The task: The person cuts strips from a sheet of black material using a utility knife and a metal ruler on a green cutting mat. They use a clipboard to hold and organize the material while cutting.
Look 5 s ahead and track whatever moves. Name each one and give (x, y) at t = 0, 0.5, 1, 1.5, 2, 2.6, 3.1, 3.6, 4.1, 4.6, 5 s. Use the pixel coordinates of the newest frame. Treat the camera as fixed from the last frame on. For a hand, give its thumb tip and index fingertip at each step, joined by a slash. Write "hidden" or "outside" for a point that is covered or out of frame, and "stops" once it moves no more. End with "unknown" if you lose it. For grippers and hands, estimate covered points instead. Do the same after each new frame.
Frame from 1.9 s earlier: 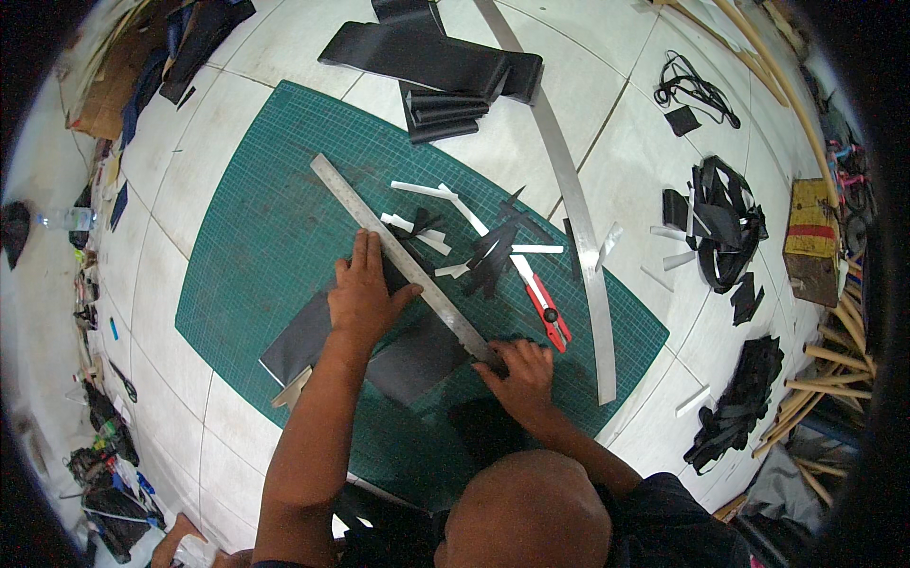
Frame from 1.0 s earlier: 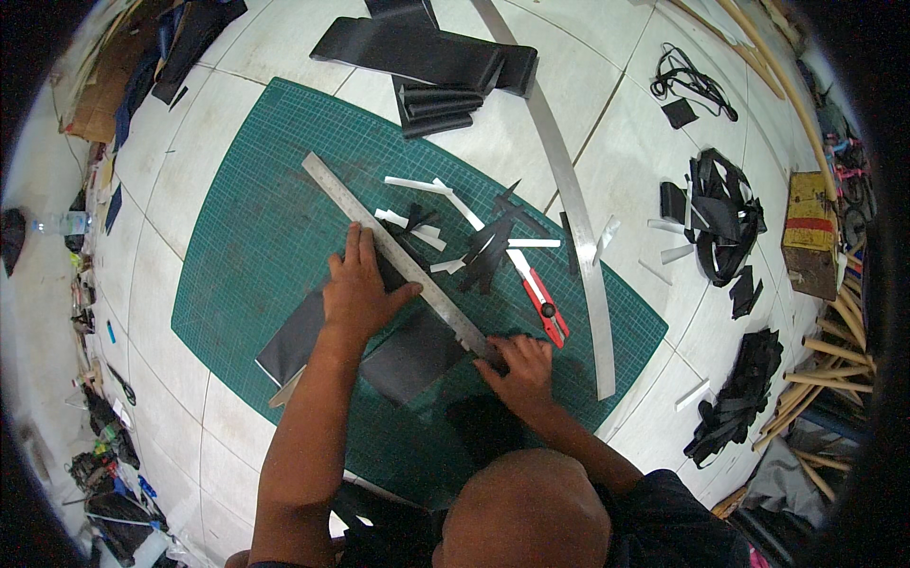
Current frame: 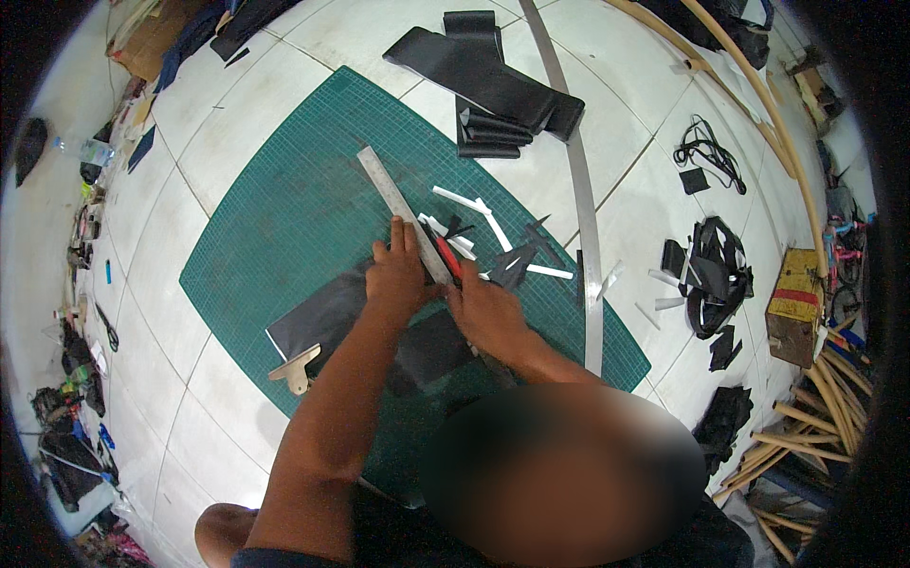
red utility knife: (451, 261) (441, 259) (450, 272) (466, 284) (435, 253) (466, 286) (439, 252) (480, 318) (441, 253) (467, 304) (460, 280)
right hand: (453, 291)/(467, 278) (441, 285)/(455, 274) (455, 302)/(468, 288) (470, 316)/(485, 303) (439, 284)/(453, 273) (470, 317)/(486, 307) (442, 282)/(457, 271) (483, 343)/(496, 330) (447, 284)/(460, 273) (471, 332)/(483, 317) (467, 312)/(481, 302)

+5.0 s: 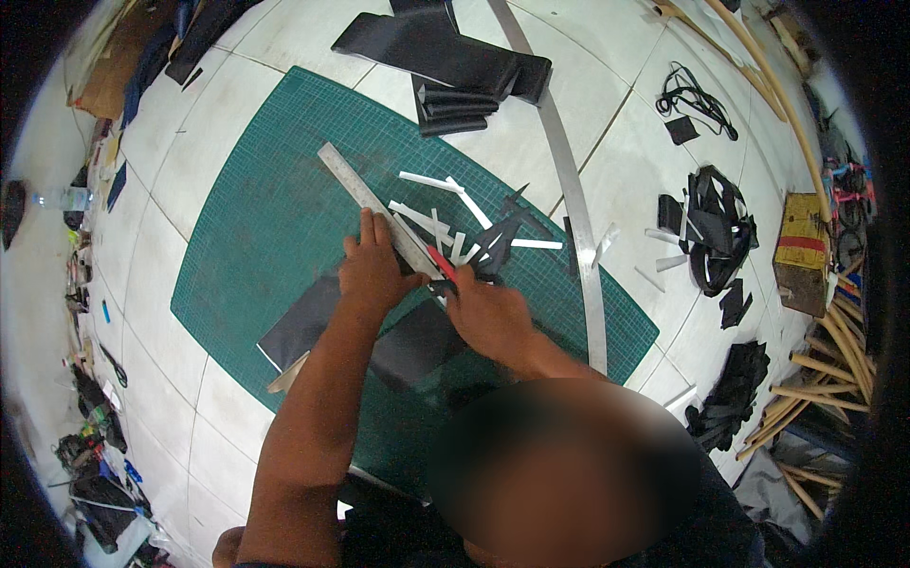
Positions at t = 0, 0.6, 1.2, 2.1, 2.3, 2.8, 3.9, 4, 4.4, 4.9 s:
red utility knife: (444, 266) (442, 271) (420, 242) (453, 282) (429, 250) (416, 244) (417, 241) (415, 243) (433, 257) (415, 243)
right hand: (454, 299)/(469, 285) (448, 293)/(460, 280) (426, 274)/(441, 261) (460, 313)/(476, 301) (436, 280)/(450, 267) (423, 278)/(438, 265) (428, 269)/(436, 259) (430, 274)/(437, 262) (443, 285)/(455, 272) (424, 273)/(439, 260)

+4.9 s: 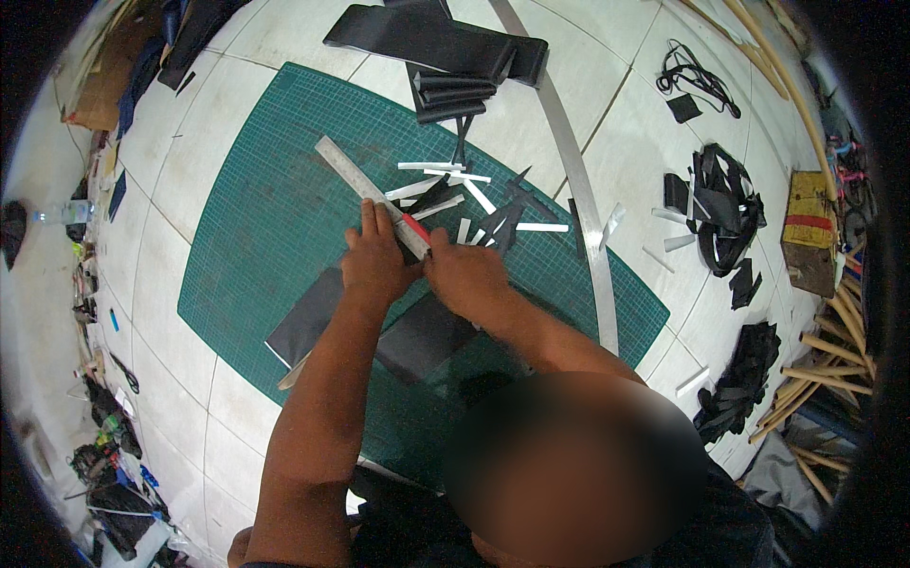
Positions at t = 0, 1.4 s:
red utility knife: (419, 231) (407, 170)
right hand: (430, 261)/(445, 247) (423, 199)/(430, 166)

